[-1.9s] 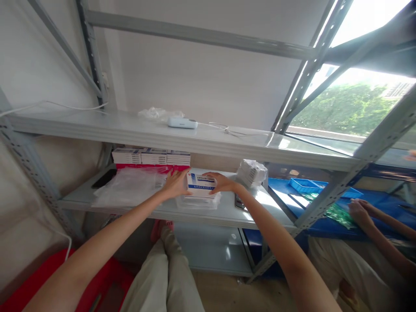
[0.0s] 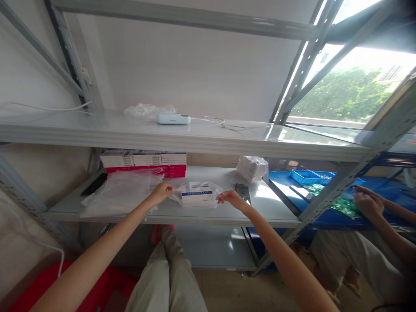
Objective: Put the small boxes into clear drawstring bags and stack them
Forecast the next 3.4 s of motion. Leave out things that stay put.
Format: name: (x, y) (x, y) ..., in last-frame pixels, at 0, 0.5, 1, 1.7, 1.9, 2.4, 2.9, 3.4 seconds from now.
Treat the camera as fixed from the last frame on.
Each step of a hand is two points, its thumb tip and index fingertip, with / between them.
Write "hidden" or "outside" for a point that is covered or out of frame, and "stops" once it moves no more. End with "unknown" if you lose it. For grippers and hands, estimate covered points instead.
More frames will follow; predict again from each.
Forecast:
left hand: (172, 190)/(175, 190) (184, 170)/(184, 170) (196, 178)/(203, 174) (189, 179)/(190, 183) (190, 178)/(190, 180) (197, 186)/(198, 188) (193, 181)/(197, 184) (187, 183)/(190, 184)
right hand: (219, 193)/(217, 199) (211, 169)/(209, 162) (198, 176)/(194, 185) unknown

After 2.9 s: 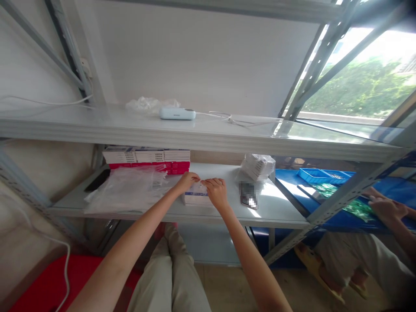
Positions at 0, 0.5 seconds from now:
right hand: (209, 184)/(201, 183) (206, 209)/(201, 205)

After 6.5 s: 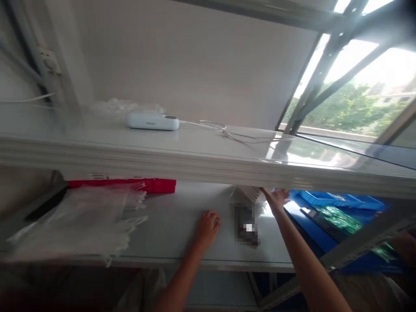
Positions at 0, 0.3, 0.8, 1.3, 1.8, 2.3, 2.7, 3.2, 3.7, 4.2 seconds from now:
clear drawstring bag: hidden hidden hidden hidden hidden (81, 222) (101, 209) (164, 241) (152, 255) (159, 249)
left hand: (218, 220)/(222, 220) (195, 235)/(206, 228) (95, 243)/(100, 237) (96, 230)/(91, 230) (87, 233)/(97, 225) (92, 233)/(95, 234) (79, 205)/(96, 207) (145, 260)/(151, 267) (120, 302)/(129, 290) (131, 261)/(137, 265)
right hand: (264, 187)/(276, 183) (226, 239)/(217, 228) (170, 266)/(173, 248) (169, 269)/(174, 248) (170, 268)/(174, 248) (171, 269)/(175, 249) (180, 272)/(182, 253) (185, 248)/(168, 232) (181, 247)/(183, 248) (180, 268)/(186, 258)

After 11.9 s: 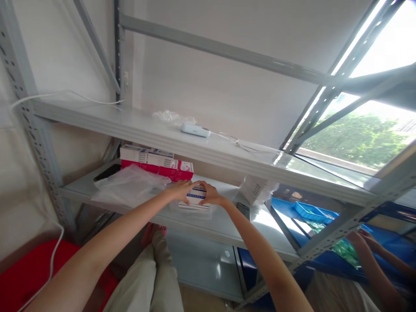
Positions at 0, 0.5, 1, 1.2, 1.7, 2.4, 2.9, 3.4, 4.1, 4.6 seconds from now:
stack of small white and blue boxes: (196, 196) (202, 205) (202, 205) (202, 205) (202, 205) (202, 205) (202, 205) (202, 205) (202, 205) (206, 206)
clear drawstring bag: (194, 209) (196, 202) (201, 199) (199, 197) (195, 203) (197, 203) (198, 209) (193, 209) (195, 209) (191, 209)
left hand: (188, 204)/(200, 182) (176, 190)/(179, 187) (188, 186)/(185, 192) (192, 179)/(192, 184) (205, 188)/(207, 188) (193, 189)/(198, 190) (201, 201)/(200, 201) (197, 197)/(200, 196) (189, 192)/(189, 195) (182, 234)/(187, 232)
right hand: (201, 205)/(200, 183) (216, 205)/(210, 185) (226, 188)/(224, 191) (224, 182)/(219, 181) (194, 189)/(191, 192) (205, 189)/(198, 189) (205, 195)/(203, 202) (202, 199)/(198, 198) (205, 220)/(201, 219) (207, 221)/(207, 193)

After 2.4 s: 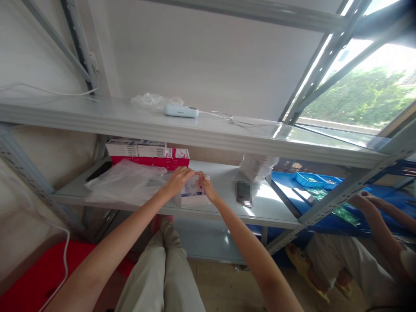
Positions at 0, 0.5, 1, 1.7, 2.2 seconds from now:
left hand: (187, 177)/(193, 177) (198, 187)/(197, 187) (193, 184)/(197, 182) (185, 179)/(186, 183) (183, 222)/(187, 219)
right hand: (200, 174)/(193, 176) (200, 181)/(200, 188) (199, 185)/(195, 184) (204, 204)/(200, 204) (206, 205)/(204, 178)

